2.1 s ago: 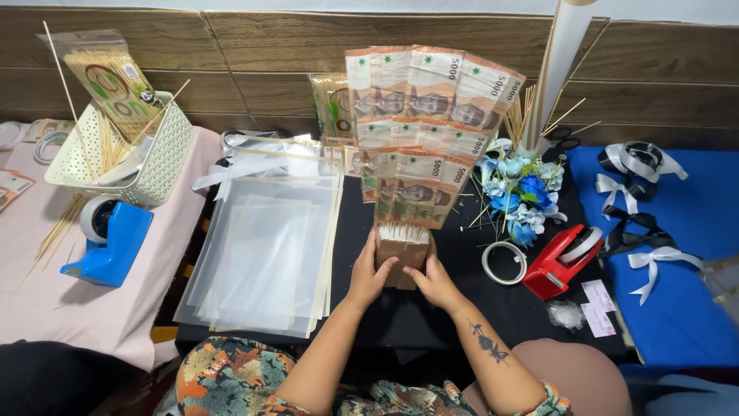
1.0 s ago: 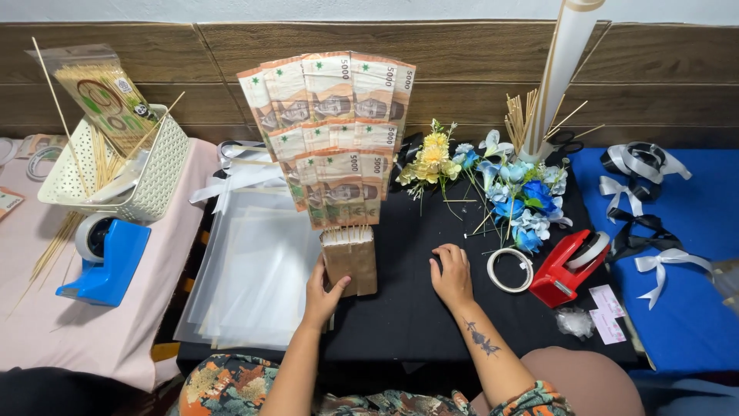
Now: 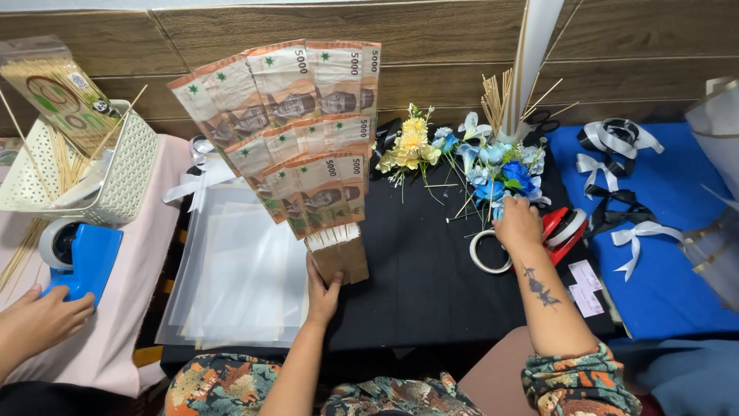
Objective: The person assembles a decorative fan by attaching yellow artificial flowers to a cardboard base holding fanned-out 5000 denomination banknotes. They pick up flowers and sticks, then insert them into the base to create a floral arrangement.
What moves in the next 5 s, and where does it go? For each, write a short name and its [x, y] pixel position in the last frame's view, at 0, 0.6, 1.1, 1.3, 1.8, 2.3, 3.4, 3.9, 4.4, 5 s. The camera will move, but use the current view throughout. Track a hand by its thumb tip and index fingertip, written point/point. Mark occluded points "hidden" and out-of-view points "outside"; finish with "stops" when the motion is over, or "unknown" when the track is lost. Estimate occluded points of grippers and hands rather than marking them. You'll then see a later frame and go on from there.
yellow artificial rose: [409, 148] [409, 148] [409, 148] [409, 148] [409, 148] [444, 148] [401, 257] stops
pale yellow blossom sprig: hidden hidden hidden hidden hidden [420, 189] [435, 178] [442, 227] [434, 237] [422, 241]
light blue artificial rose: [501, 210] [517, 194] [508, 216] stops
right hand: [495, 222]/[506, 200] [524, 206]/[527, 189] [510, 217]/[533, 178] [467, 204]/[465, 194] [398, 196]/[402, 185] [459, 184]/[466, 165] [451, 177]/[454, 165] [460, 220]/[457, 209] [443, 284]/[453, 269] [444, 209]/[439, 202]

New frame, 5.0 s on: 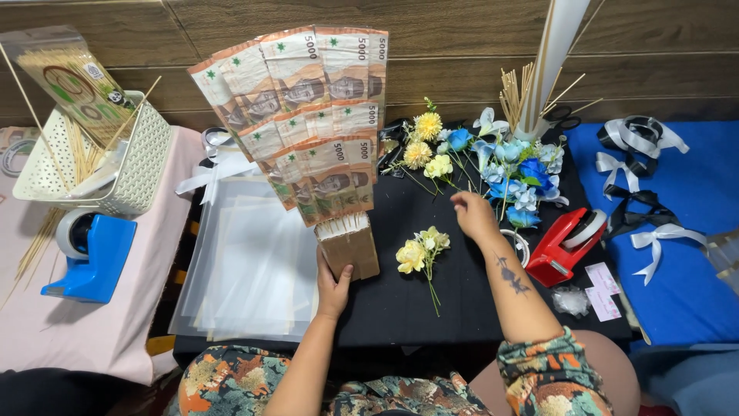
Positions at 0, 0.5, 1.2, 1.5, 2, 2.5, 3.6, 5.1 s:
pale yellow carnation stem: [438, 166] [459, 158] [474, 210] [458, 223] [453, 223] [469, 215] stops
right hand: [456, 207]/[451, 200] [460, 178]/[464, 175] [471, 241]/[475, 234] [475, 266]/[477, 265] [458, 235]/[456, 222] [495, 210]/[495, 194] [399, 158]/[388, 156] [431, 182]/[434, 172]

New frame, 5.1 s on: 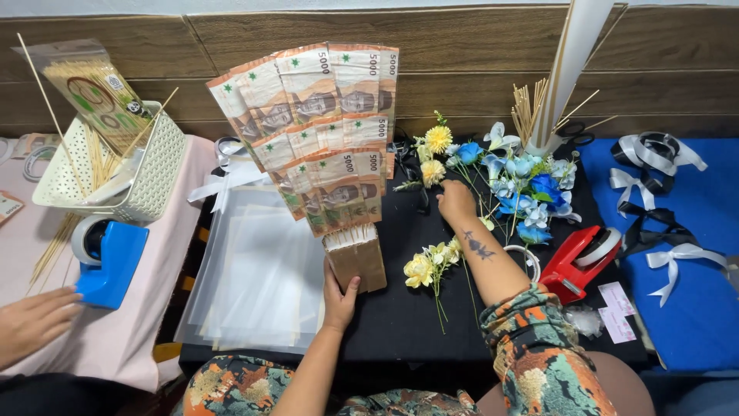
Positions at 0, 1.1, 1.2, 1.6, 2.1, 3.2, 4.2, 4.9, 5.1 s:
peach-yellow pompom flower: [432, 172] [485, 179] [498, 177] [457, 262] [463, 260] stops
small pale yellow flower: [424, 153] [424, 153] [424, 153] [424, 153] [424, 153] [456, 193] [491, 131] [426, 263] [426, 263]
right hand: [439, 197]/[443, 187] [502, 199]/[498, 197] [499, 199]/[503, 202] [477, 289]/[487, 290] [441, 167]/[433, 161] [470, 177]/[470, 168] [507, 140]/[508, 137] [469, 264]/[473, 275] [465, 191]/[462, 184]

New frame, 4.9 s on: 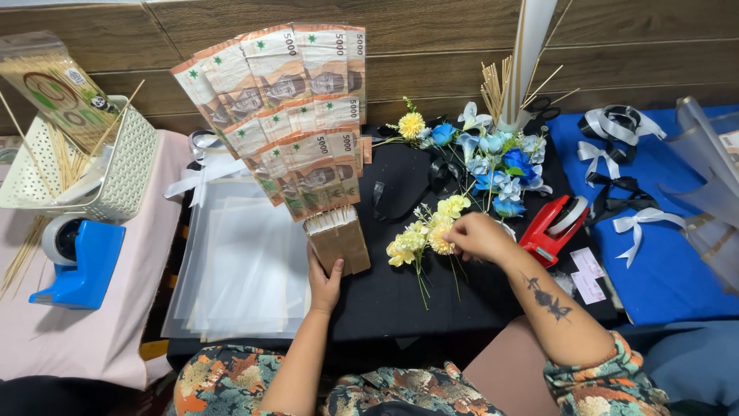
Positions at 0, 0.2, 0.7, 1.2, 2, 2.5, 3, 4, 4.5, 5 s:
banknote fan on cardboard base: [300, 144] [300, 145] [304, 151] [306, 151] [305, 144] [302, 140] [303, 137] [337, 146] [326, 161] [367, 161]
yellow chrysanthemum with green sprig: [411, 125] [411, 125] [411, 125] [405, 126] [451, 119] [441, 247] [425, 259] [428, 229] [404, 277] [392, 264]
left hand: [343, 258]/[311, 237] [341, 257]/[309, 235] [341, 258]/[309, 237] [342, 257]/[310, 235] [343, 255]/[310, 235] [342, 256]/[309, 236] [341, 254]/[309, 235] [361, 267]/[333, 237] [365, 269]/[339, 224] [367, 263]/[358, 225]
right hand: [447, 239]/[452, 250] [441, 170]/[437, 163] [415, 148]/[412, 135] [424, 155]/[402, 136] [467, 133]/[471, 118] [454, 253]/[447, 244] [444, 264]/[446, 258] [433, 234]/[443, 235] [405, 271]/[397, 249] [393, 269]/[390, 251]

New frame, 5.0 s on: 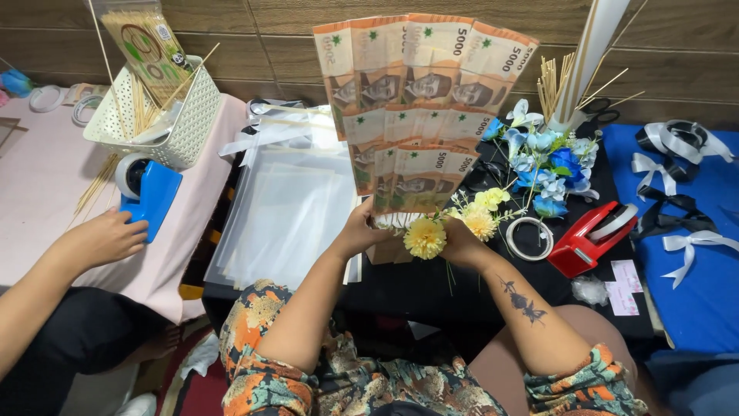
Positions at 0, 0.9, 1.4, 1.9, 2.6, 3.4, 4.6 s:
banknote fan on cardboard base: [413, 139] [416, 141] [402, 137] [409, 138] [409, 137] [410, 140] [345, 108]
yellow chrysanthemum with green sprig: [425, 237] [444, 250] [437, 255] [433, 280] stops
left hand: [400, 236]/[395, 198] [406, 227]/[397, 207] [405, 216]/[396, 204] [409, 216]/[399, 207] [410, 210]/[401, 202] [410, 210]/[402, 205] [390, 192]/[381, 182]
right hand: [423, 248]/[421, 232] [464, 250]/[444, 234] [462, 266]/[459, 266] [437, 242]/[451, 233] [410, 209]/[411, 201] [405, 209]/[406, 201] [396, 242]/[404, 228]

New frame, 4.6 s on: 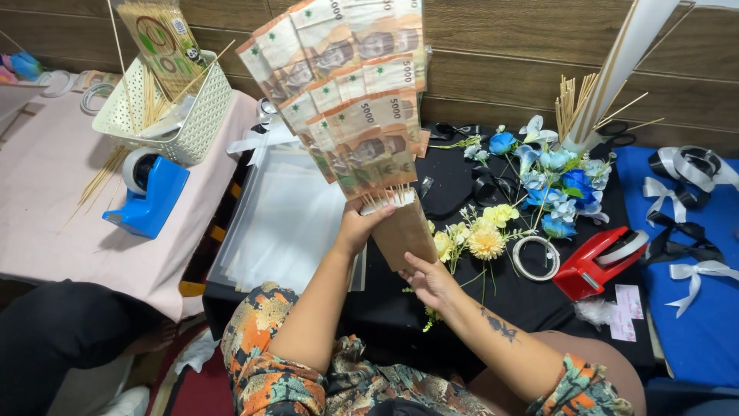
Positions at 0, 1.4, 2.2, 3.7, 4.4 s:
banknote fan on cardboard base: [358, 116] [356, 112] [426, 144] [423, 143] [420, 145]
left hand: [400, 204]/[390, 192] [396, 208]/[384, 189] [417, 245]/[408, 215] stops
right hand: [402, 254]/[410, 239] [405, 272]/[401, 268] [435, 237]/[446, 224] [431, 229]/[433, 225] [424, 227]/[429, 226]

